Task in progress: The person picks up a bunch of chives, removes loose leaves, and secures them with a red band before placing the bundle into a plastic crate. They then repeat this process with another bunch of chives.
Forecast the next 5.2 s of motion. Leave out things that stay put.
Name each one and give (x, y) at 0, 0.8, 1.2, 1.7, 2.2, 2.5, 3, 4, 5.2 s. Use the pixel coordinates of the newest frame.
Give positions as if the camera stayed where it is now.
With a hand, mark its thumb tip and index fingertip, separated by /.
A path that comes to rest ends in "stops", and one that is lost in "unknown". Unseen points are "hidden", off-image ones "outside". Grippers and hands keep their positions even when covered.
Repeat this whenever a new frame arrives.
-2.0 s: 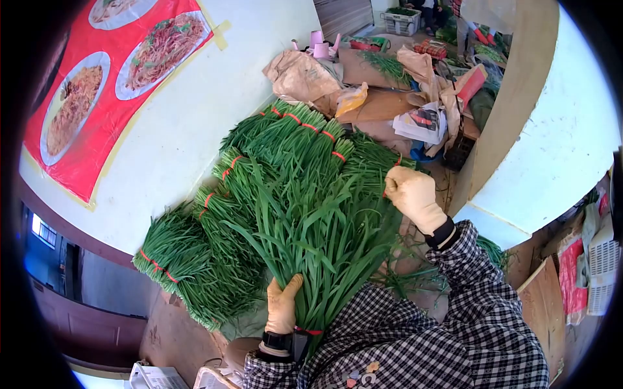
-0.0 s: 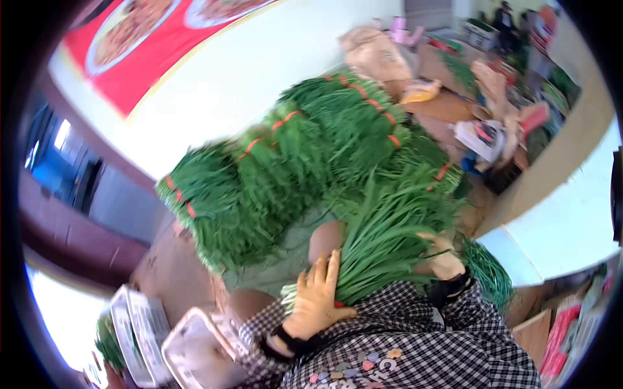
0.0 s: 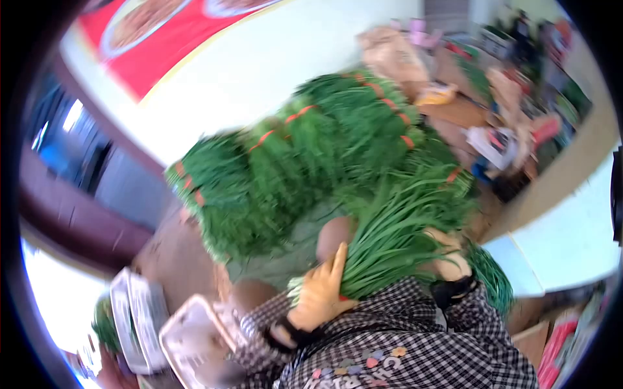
chive bundle with red band: (385, 243) (167, 334) (204, 376) (210, 378) (205, 371) outside outside (237, 385) hidden
chive bundle with red band: hidden (269, 365) (269, 365) (269, 365) (266, 369) (286, 384) (274, 373) (243, 380) (243, 380)
left hand: (356, 301)/(338, 242) (192, 368)/(156, 355) outside/(205, 386) outside/(219, 388) outside outside outside outside (263, 283)/(261, 267)
right hand: (430, 250)/(427, 232) (355, 241)/(350, 219) (208, 310)/(179, 298) outside (207, 367)/(194, 377) (206, 387)/outside outside (237, 375)/(233, 372) (399, 212)/(408, 204)

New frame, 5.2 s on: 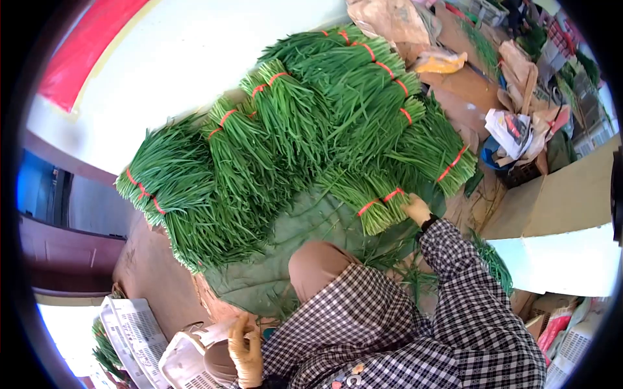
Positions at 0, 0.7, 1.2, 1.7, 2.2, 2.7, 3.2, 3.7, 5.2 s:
chive bundle with red band: (387, 190) (396, 186) (423, 230) (255, 295) (193, 342) (184, 329) (139, 339) (160, 315) (367, 272)
left hand: (253, 333)/(246, 316) (263, 321)/(260, 307) (256, 323)/(253, 303) (237, 317)/(280, 288) (201, 327)/(215, 304) (191, 346)/(197, 318) (193, 371)/(177, 341) (187, 341)/(179, 321) (297, 346)/(263, 332)
right hand: (399, 203)/(408, 192) (403, 198)/(411, 190) (446, 252)/(424, 243) (334, 338)/(309, 322) (258, 388)/(234, 385) (295, 383)/(281, 372) outside/(154, 312) (198, 335)/(185, 325) (344, 216)/(295, 212)

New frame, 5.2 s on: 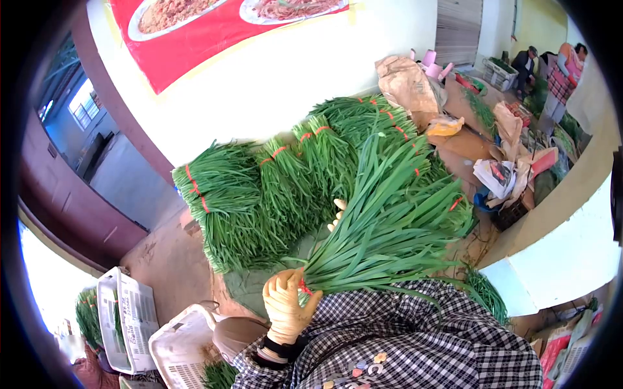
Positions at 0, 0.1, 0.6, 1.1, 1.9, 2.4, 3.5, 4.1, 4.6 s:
chive bundle with red band: (375, 233) (371, 238) (337, 236) (199, 311) (131, 378) outside (253, 342) hidden hidden
left hand: (317, 293)/(300, 266) (312, 294)/(287, 269) (316, 297)/(283, 251) (203, 307)/(220, 294) (151, 383)/(122, 372) outside (255, 343)/(239, 344) (214, 354)/(199, 349) (250, 318)/(233, 300)
right hand: (363, 202)/(336, 197) (367, 202)/(336, 197) (330, 201)/(308, 200) (248, 276)/(219, 239) (124, 347)/(111, 329) (137, 382)/(116, 352) (257, 292)/(262, 286) (361, 220)/(359, 209) (381, 239)/(395, 227)

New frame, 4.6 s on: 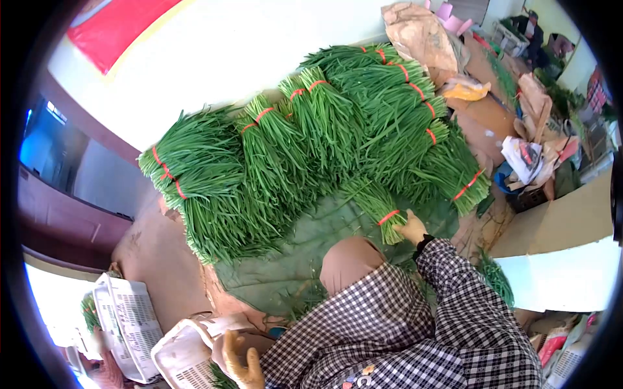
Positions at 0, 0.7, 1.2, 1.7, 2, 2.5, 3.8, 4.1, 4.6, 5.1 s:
chive bundle with red band: (379, 206) (393, 222) (389, 225) (241, 306) (244, 287) (245, 280) (236, 308) (239, 302) (241, 286) (220, 296)
left hand: (248, 348)/(224, 332) (276, 334)/(264, 316) (313, 330)/(324, 299) (221, 329)/(256, 325) (229, 319)/(257, 300) (217, 314)/(234, 291) (223, 313)/(243, 289) (225, 312)/(243, 290) (220, 315)/(235, 292) (208, 335)/(229, 313)
right hand: (393, 223)/(408, 207) (417, 238)/(409, 229) (440, 264)/(412, 253) (308, 364)/(306, 349) (279, 370)/(255, 350) (280, 365)/(265, 354) (262, 386)/(253, 381) (268, 367)/(267, 363) (300, 374)/(276, 363) (259, 376)/(242, 328)

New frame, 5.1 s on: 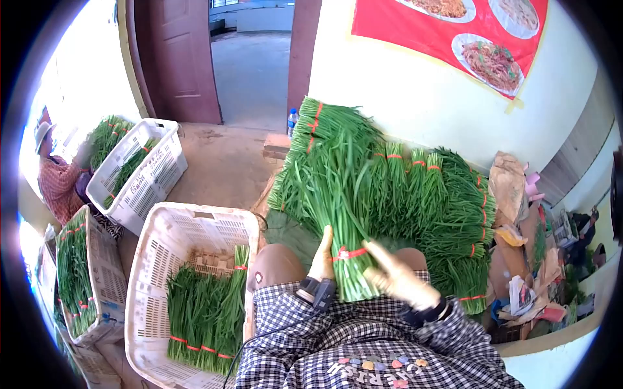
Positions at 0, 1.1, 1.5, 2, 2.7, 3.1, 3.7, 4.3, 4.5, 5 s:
chive bundle with red band: (343, 214) (443, 223) (444, 240) (450, 251) (452, 259) (458, 263) (457, 264) (455, 258) (457, 259) (450, 256)
right hand: (369, 262)/(379, 229) (457, 255)/(449, 242) (504, 257)/(505, 250) (490, 240)/(493, 231) (518, 285)/(520, 268) (519, 289)/(523, 268) (509, 288)/(513, 278) (460, 280)/(462, 271) (442, 284)/(445, 272) (433, 282)/(441, 267)

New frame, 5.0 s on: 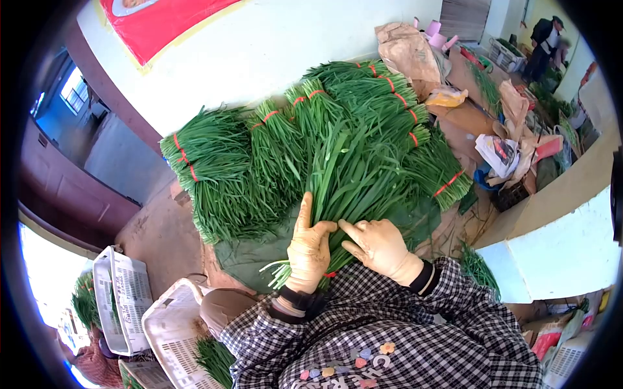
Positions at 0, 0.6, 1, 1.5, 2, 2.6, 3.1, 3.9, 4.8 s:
loose chive leaf: hidden hidden hidden hidden (384, 164) (358, 191) (343, 191) (336, 303) hidden
left hand: (324, 229)/(331, 219) (334, 235)/(327, 221) (328, 233)/(326, 221) (333, 235)/(327, 222) (336, 237)/(328, 223) (336, 235)/(329, 225) (335, 235)/(329, 225) (325, 230)/(330, 217) (344, 249)/(333, 227)
right hand: (347, 243)/(344, 221) (348, 243)/(351, 233) (352, 241)/(350, 231) (362, 222)/(360, 214) (388, 150)/(387, 136) (387, 159)/(369, 142) (334, 227)/(339, 215) (322, 260)/(320, 258) (466, 269)/(459, 264)

